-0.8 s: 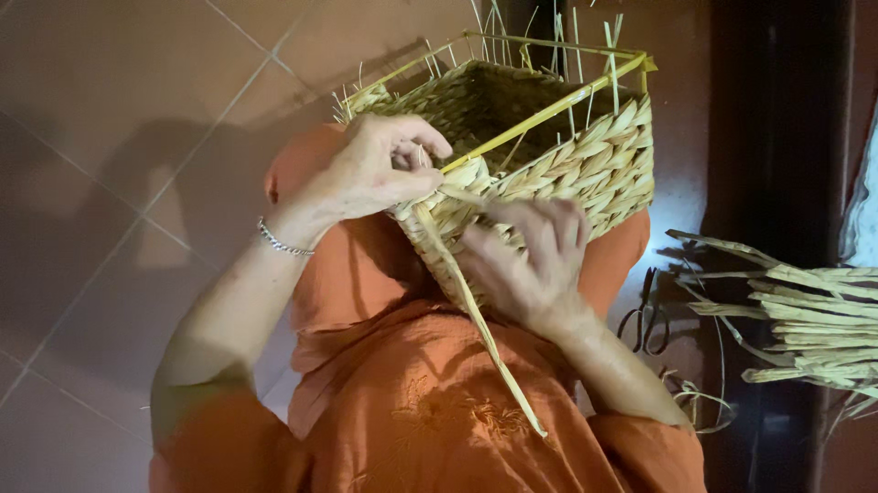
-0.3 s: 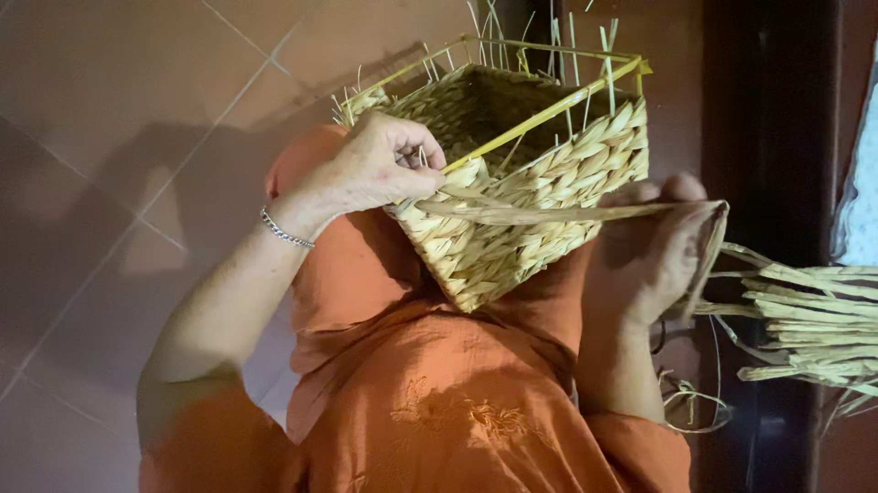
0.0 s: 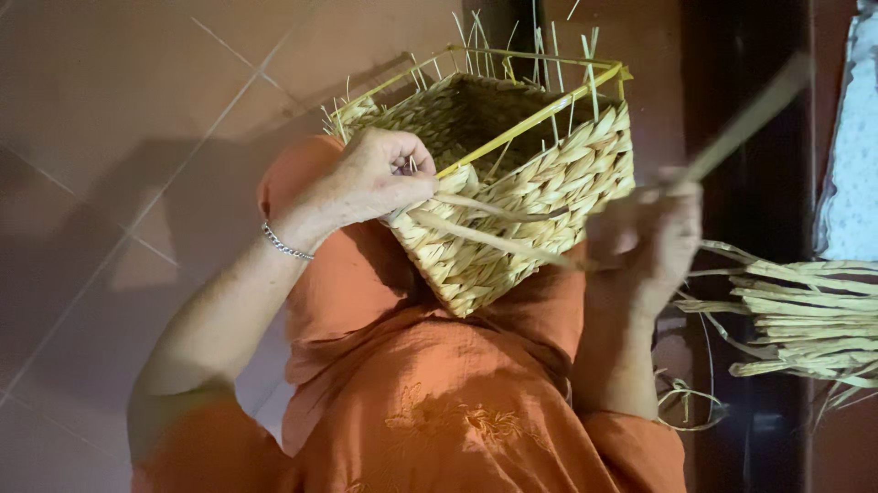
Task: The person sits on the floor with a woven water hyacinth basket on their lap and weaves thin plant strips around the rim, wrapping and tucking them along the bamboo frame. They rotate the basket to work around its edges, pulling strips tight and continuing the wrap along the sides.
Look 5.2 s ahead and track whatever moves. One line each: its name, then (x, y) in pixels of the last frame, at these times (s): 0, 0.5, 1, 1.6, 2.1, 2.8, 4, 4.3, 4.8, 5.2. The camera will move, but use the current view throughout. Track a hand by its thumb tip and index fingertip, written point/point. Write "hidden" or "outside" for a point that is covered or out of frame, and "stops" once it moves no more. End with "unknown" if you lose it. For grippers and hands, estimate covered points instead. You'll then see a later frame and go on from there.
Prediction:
long water hyacinth strip: (638, 226) (463, 252) (455, 255) (454, 251) (446, 235) (422, 162) (541, 86) (552, 106) (534, 173) (569, 175)
short water hyacinth strip: (501, 212) hidden hidden hidden hidden hidden (471, 200) (481, 204) (503, 210) (503, 210)
left hand: (429, 185)/(426, 184) (432, 192)/(433, 186) (410, 160)/(430, 171) (422, 178)/(436, 170) (398, 128)/(390, 128) (420, 135)/(386, 164) (465, 147)/(463, 151) (476, 137)/(468, 167) (455, 131)/(462, 137) (445, 194)/(448, 161)
right hand: (672, 209)/(649, 190) (459, 199)/(457, 167) (457, 215)/(451, 177) (443, 222)/(450, 177) (460, 255)/(465, 200) (460, 215)/(474, 201) (467, 202)/(477, 197) (484, 192)/(496, 181) (502, 179)/(523, 172) (536, 181)/(571, 181)

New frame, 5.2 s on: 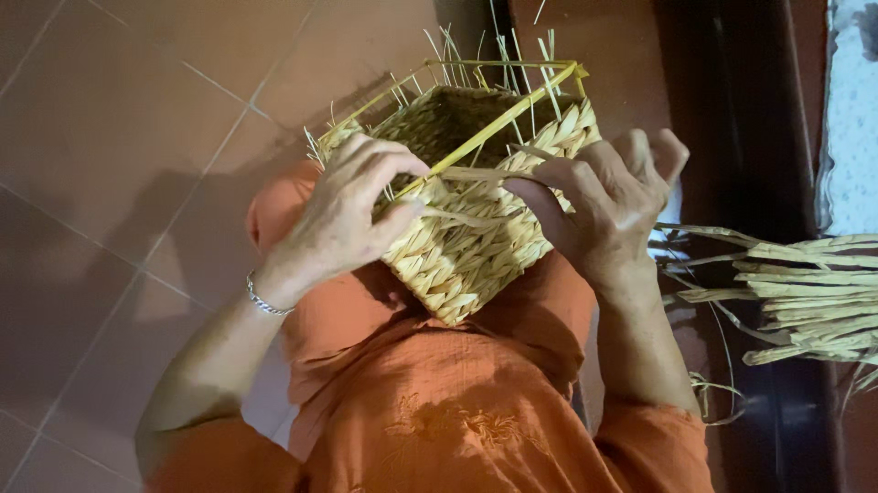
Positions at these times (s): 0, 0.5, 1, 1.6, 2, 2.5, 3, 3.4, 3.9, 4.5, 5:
long water hyacinth strip: (528, 175) (380, 139) (237, 131) (218, 189) (370, 334) stops
short water hyacinth strip: (469, 219) (469, 219) (439, 200) (444, 181) (437, 176) (428, 171) (422, 168) (419, 181) (421, 185) stops
left hand: (422, 205)/(420, 173) (415, 145)/(427, 169) (375, 150)/(420, 169) (359, 171)/(397, 193) (365, 196)/(384, 145) (401, 178)/(409, 168) (401, 156)/(412, 157) (401, 182)/(411, 175) (408, 195)/(415, 191) stops
right hand: (507, 184)/(541, 180) (546, 217)/(569, 191) (441, 194)/(459, 185) (450, 174)/(463, 171) (445, 171)/(463, 168) (447, 202)/(445, 168) (436, 218)/(414, 194) (438, 221)/(419, 199) (434, 218)/(414, 201) (428, 218)/(415, 204) (433, 234)/(419, 203)

